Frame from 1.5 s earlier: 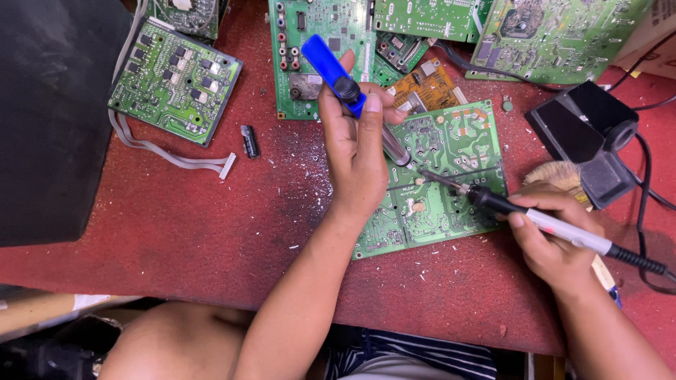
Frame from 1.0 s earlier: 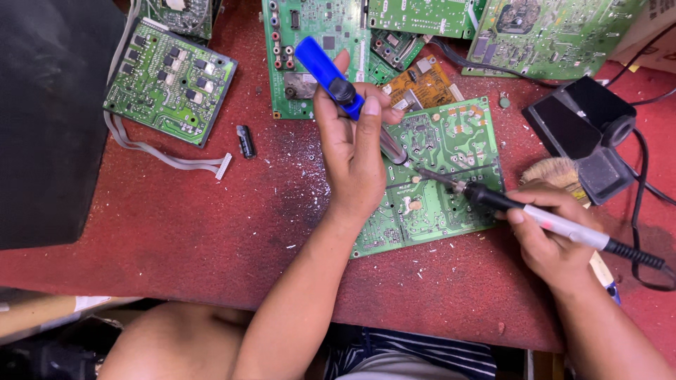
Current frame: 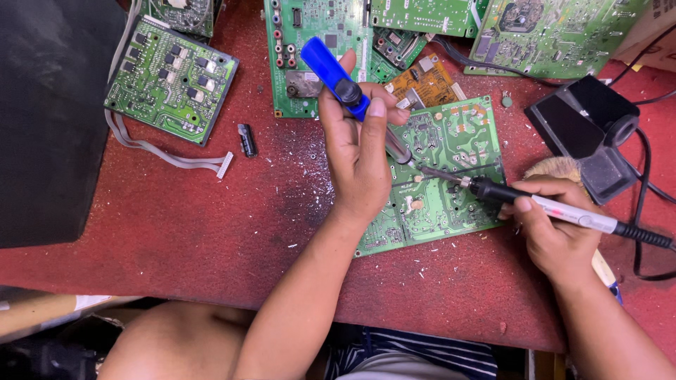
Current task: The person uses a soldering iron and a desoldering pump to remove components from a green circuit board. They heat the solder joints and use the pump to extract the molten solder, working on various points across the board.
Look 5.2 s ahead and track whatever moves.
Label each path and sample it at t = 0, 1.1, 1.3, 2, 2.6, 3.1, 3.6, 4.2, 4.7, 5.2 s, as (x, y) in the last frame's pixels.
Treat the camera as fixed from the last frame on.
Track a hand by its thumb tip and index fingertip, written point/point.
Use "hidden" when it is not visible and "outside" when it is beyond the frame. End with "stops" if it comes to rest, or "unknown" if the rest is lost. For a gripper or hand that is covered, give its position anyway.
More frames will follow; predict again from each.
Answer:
blue and silver desoldering pump: (360, 107) (475, 144) (395, 121) (250, 115) (315, 97) (339, 99) (341, 100) (343, 94) stops
soldering iron: (529, 202) (577, 184) (566, 187) (558, 189) (563, 180) (576, 173) (577, 173) (581, 170) (599, 160) (593, 164)
left hand: (373, 104)/(349, 61) (471, 168)/(472, 119) (421, 140)/(412, 89) (240, 105)/(206, 73) (322, 91)/(304, 60) (347, 94)/(332, 60) (358, 97)/(331, 60) (360, 90)/(333, 53) (359, 90)/(332, 54) (365, 94)/(338, 55)
right hand: (521, 195)/(523, 187) (573, 175)/(568, 173) (563, 179)/(560, 177) (555, 181)/(548, 179) (559, 183)/(564, 165) (574, 167)/(574, 161) (578, 170)/(575, 162) (582, 165)/(578, 160) (603, 157)/(602, 150) (590, 155)/(588, 150)

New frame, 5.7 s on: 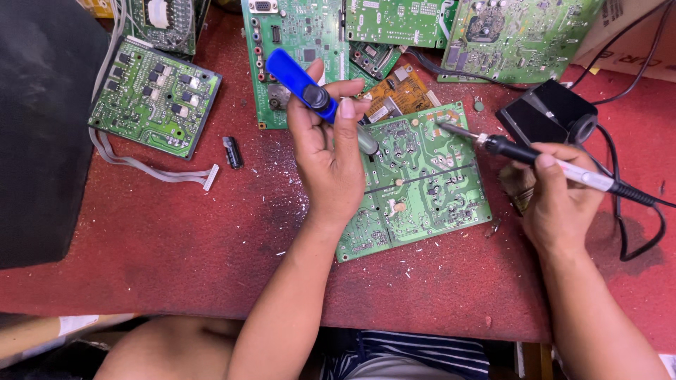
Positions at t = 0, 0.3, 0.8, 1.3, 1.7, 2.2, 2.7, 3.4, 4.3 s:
blue and silver desoldering pump: (326, 107) (324, 106) (322, 105) (321, 105) (320, 105) (321, 105) (323, 108) (411, 104) (416, 114)
soldering iron: (549, 164) (561, 160) (573, 159) (599, 156) (596, 158) (589, 159) (601, 157) (587, 158) (584, 159)
left hand: (344, 105)/(318, 70) (341, 105)/(315, 70) (339, 104)/(314, 68) (338, 104)/(312, 69) (338, 103)/(313, 69) (338, 103)/(313, 69) (337, 104)/(314, 72) (431, 109)/(409, 67) (437, 118)/(416, 76)
right hand: (543, 156)/(541, 150) (559, 153)/(557, 149) (570, 153)/(565, 153) (599, 153)/(596, 154) (594, 154)/(592, 159) (589, 154)/(582, 158) (604, 153)/(601, 155) (589, 151)/(584, 154) (583, 153)/(580, 155)

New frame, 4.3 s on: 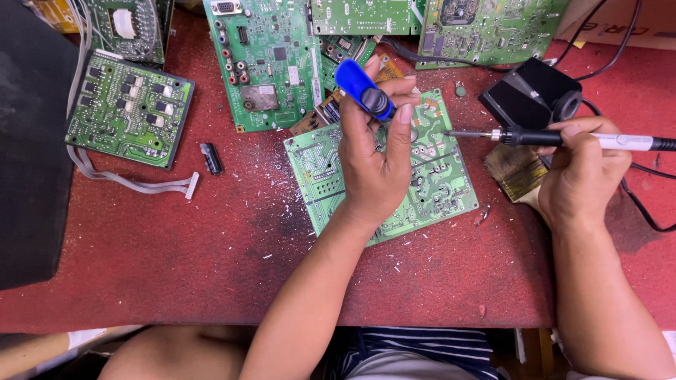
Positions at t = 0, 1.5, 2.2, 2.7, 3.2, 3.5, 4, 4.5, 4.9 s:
blue and silver desoldering pump: (382, 107) (389, 111) (390, 111) (392, 111) (391, 111) (392, 111) (391, 110) (389, 109) (351, 96)
left hand: (403, 110)/(378, 67) (411, 115)/(384, 72) (413, 115)/(386, 73) (414, 116)/(388, 74) (415, 115)/(388, 73) (415, 115)/(389, 72) (413, 115)/(389, 72) (412, 114)/(386, 70) (375, 96)/(346, 57)
right hand: (567, 132)/(565, 135) (561, 124)/(559, 122) (560, 131)/(560, 124) (558, 136)/(561, 124) (560, 137)/(563, 124) (564, 134)/(564, 123) (571, 128)/(569, 125) (565, 131)/(567, 123) (563, 133)/(559, 127)

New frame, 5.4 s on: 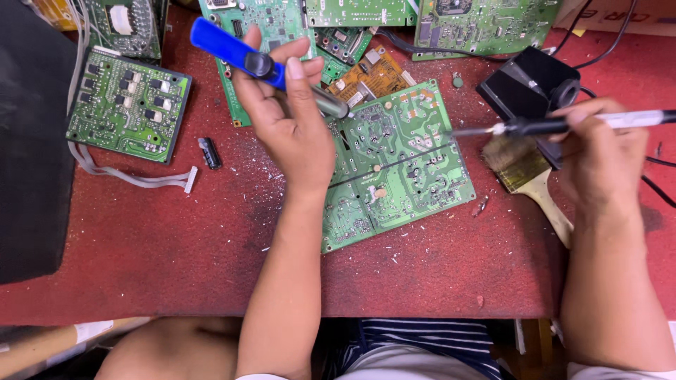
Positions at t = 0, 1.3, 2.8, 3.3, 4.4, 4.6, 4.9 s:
blue and silver desoldering pump: (275, 74) (228, 140) stops
soldering iron: (576, 122) (551, 131) (548, 134) (574, 125) (575, 122) (558, 127) (570, 126)
left hand: (290, 67)/(252, 38) (214, 132)/(195, 113) (215, 132)/(198, 112) stops
right hand: (571, 120)/(568, 119) (542, 126)/(536, 128) (539, 127)/(534, 130) (568, 117)/(567, 119) (569, 116)/(570, 115) (552, 121)/(550, 122) (563, 118)/(561, 121)

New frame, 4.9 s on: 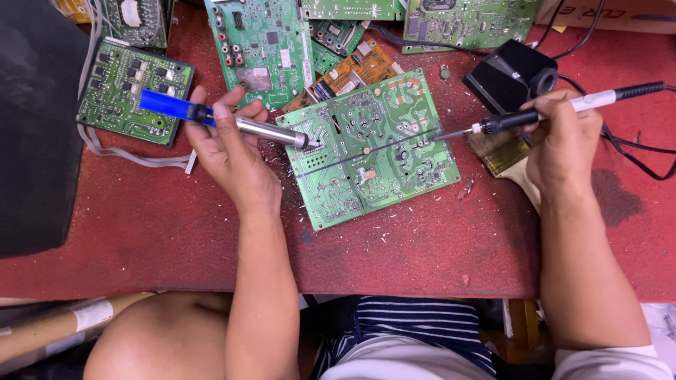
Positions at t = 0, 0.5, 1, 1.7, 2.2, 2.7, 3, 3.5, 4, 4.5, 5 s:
blue and silver desoldering pump: (229, 120) (229, 120) (230, 120) (229, 121) (229, 120) (230, 121) (230, 120) (255, 124) (343, 150) (355, 154) (354, 155)
soldering iron: (547, 112) (552, 117) (535, 120) (544, 115) (539, 116) (526, 122) (538, 118) (566, 118) (568, 193) (545, 195) (543, 196)
left hand: (217, 111)/(202, 94) (219, 110)/(202, 93) (219, 110)/(203, 93) (219, 112)/(202, 93) (220, 111)/(204, 93) (221, 110)/(204, 92) (221, 111)/(204, 94) (249, 115)/(230, 95) (350, 146)/(329, 120) (363, 153)/(342, 127) (365, 154)/(345, 126)
right hand: (541, 105)/(539, 108) (545, 109)/(545, 117) (527, 114)/(523, 116) (538, 108)/(534, 108) (532, 110)/(528, 110) (514, 117)/(511, 122) (530, 111)/(526, 115) (560, 106)/(560, 113) (572, 182)/(562, 187) (547, 182)/(536, 185) (546, 183)/(536, 187)

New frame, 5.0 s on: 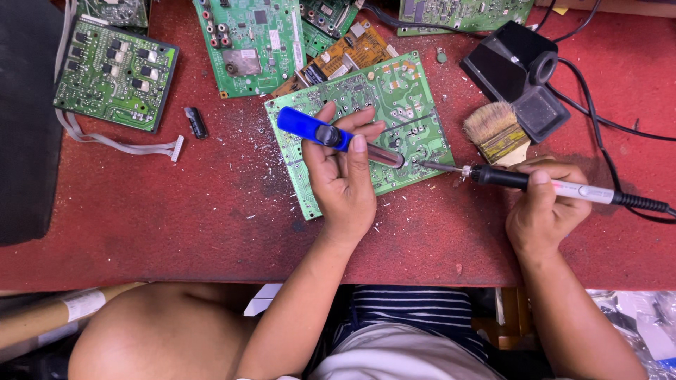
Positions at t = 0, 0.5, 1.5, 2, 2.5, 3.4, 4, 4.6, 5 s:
soldering iron: (539, 185) (522, 209) (519, 213) (517, 210) (516, 213) (526, 198) (522, 203) (530, 194) (531, 195)
left hand: (357, 140)/(336, 111) (362, 141)/(339, 109) (367, 140)/(344, 109) stops
right hand: (542, 171)/(533, 175) (515, 199)/(519, 198) (510, 206)/(513, 202) (506, 207)/(507, 193) (509, 207)/(502, 197) (520, 191)/(512, 185) (511, 192)/(507, 189) (527, 185)/(515, 182) (529, 185)/(516, 181)

